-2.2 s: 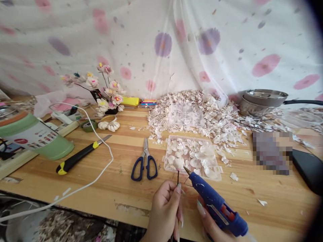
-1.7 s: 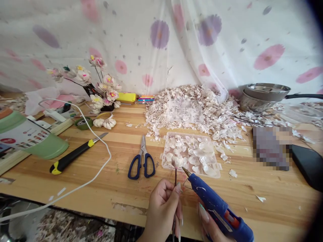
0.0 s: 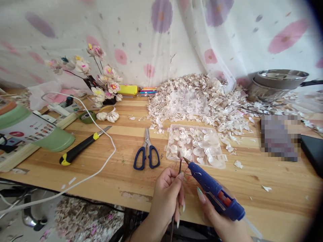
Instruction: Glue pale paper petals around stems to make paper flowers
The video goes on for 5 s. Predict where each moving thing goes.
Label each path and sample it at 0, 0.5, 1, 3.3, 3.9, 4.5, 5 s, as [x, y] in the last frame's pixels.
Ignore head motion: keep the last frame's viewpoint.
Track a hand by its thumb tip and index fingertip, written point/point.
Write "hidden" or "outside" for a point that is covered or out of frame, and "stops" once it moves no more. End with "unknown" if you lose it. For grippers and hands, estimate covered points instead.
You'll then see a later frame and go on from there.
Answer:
blue hot glue gun: [213, 190] [215, 189] [216, 189] [113, 130] [112, 134] stops
paper flower on a brown stem: [180, 166] [181, 166] [181, 167] [94, 183] [150, 167] [166, 150] [163, 151]
left hand: [185, 169]/[180, 181] [186, 169]/[180, 182] [187, 170]/[180, 183] [91, 196]/[106, 204] [154, 174]/[152, 188] [169, 155]/[164, 165] [170, 157]/[165, 169]
right hand: [199, 190]/[204, 201] [199, 189]/[206, 201] [200, 187]/[200, 192] [101, 136]/[107, 131] [182, 126]/[180, 129] [191, 140]/[186, 141] [192, 142]/[185, 141]

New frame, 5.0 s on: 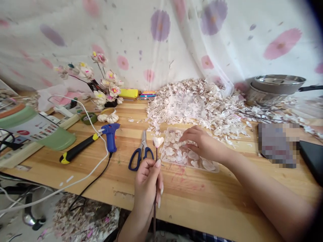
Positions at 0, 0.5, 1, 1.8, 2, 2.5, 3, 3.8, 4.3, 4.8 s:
paper flower on a brown stem: [157, 153] [148, 152] [153, 153] [154, 155] [154, 154] [154, 154] [158, 156] [161, 156] [161, 153] [164, 153]
pale paper petal: hidden hidden hidden hidden hidden [171, 146] [169, 157] [173, 155] [174, 159] [176, 156]
left hand: [162, 159]/[157, 171] [153, 158]/[151, 166] [157, 158]/[154, 170] [159, 159]/[156, 171] [158, 159]/[156, 170] [157, 158]/[156, 168] [164, 159]/[165, 163] [169, 163]/[167, 160] [169, 160]/[168, 158] [173, 157]/[172, 157]
right hand: [187, 145]/[180, 144] [212, 114]/[212, 114] [177, 147]/[172, 147] [173, 154]/[170, 150] [174, 154]/[171, 149] [171, 149]/[175, 148] [173, 157]/[174, 161] [176, 162]/[177, 164] [173, 167]/[175, 158] [177, 159]/[179, 158]

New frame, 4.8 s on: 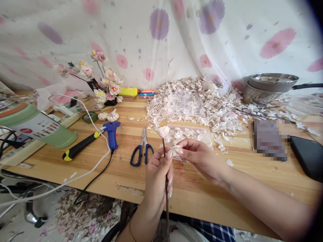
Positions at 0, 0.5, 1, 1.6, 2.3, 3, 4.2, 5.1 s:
paper flower on a brown stem: [164, 148] [162, 148] [162, 148] [161, 148] [166, 145] [189, 159] [190, 161] [181, 154]
pale paper petal: [176, 150] [174, 152] [174, 152] [174, 152] [183, 142] [198, 150] [200, 152] [186, 141]
left hand: [172, 151]/[171, 152] [171, 150]/[170, 153] [169, 150]/[168, 153] [170, 149]/[167, 153] [172, 148]/[173, 152] [191, 164]/[195, 170] [190, 167]/[196, 173] [186, 161]/[190, 166]
right hand: [176, 152]/[178, 152] [176, 152]/[176, 153] [179, 151]/[179, 153] [177, 151]/[180, 153] [186, 144]/[188, 145] [205, 156]/[203, 157] [201, 148]/[202, 146] [187, 156]/[185, 159]

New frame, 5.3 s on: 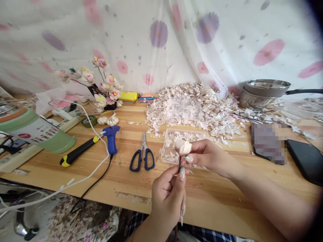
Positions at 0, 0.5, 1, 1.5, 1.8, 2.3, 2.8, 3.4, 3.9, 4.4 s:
paper flower on a brown stem: [180, 161] [182, 166] [179, 160] [184, 168] [185, 170] [182, 165] [183, 166] [190, 174] [205, 210] [197, 185]
pale paper petal: [186, 148] [188, 151] [185, 148] [191, 152] [194, 156] [189, 151] [191, 153] hidden hidden hidden
left hand: [184, 169]/[191, 171] [185, 175]/[192, 167] [183, 170]/[192, 180] [187, 176]/[197, 179] [188, 181]/[197, 180] [185, 174]/[195, 183] [187, 178]/[196, 177] [189, 194]/[202, 206] unknown
right hand: [182, 161]/[183, 167] [182, 164]/[184, 166] [178, 168]/[179, 164] [183, 165]/[181, 170] [186, 170]/[183, 175] [186, 170]/[179, 167] [191, 167]/[180, 167] [201, 192]/[189, 184] [212, 218]/[197, 216] [192, 202]/[192, 198]

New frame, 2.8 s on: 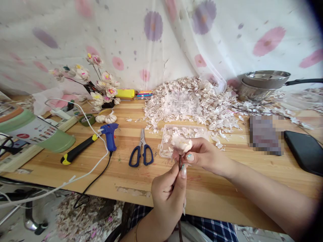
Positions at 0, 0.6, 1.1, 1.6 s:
paper flower on a brown stem: [180, 159] [187, 166] [198, 199] [192, 176]
left hand: [183, 171]/[193, 170] [186, 186]/[198, 197] unknown
right hand: [186, 159]/[176, 160] [194, 182]/[185, 176] [202, 205]/[190, 205] [185, 192]/[187, 189]

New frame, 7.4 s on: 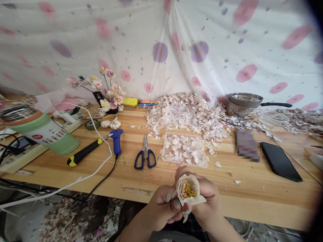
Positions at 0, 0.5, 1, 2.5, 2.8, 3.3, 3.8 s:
blue hot glue gun: [117, 140] [117, 140] [154, 132] hidden [197, 178] stops
paper flower on a brown stem: [187, 192] [130, 176] [149, 160] [176, 153] stops
left hand: [180, 206]/[184, 213] [127, 187]/[137, 202] [144, 172]/[151, 187] [176, 155]/[177, 167] [176, 156]/[175, 168] stops
right hand: [183, 213]/[174, 209] [119, 142]/[124, 144] [143, 139]/[144, 142] unknown

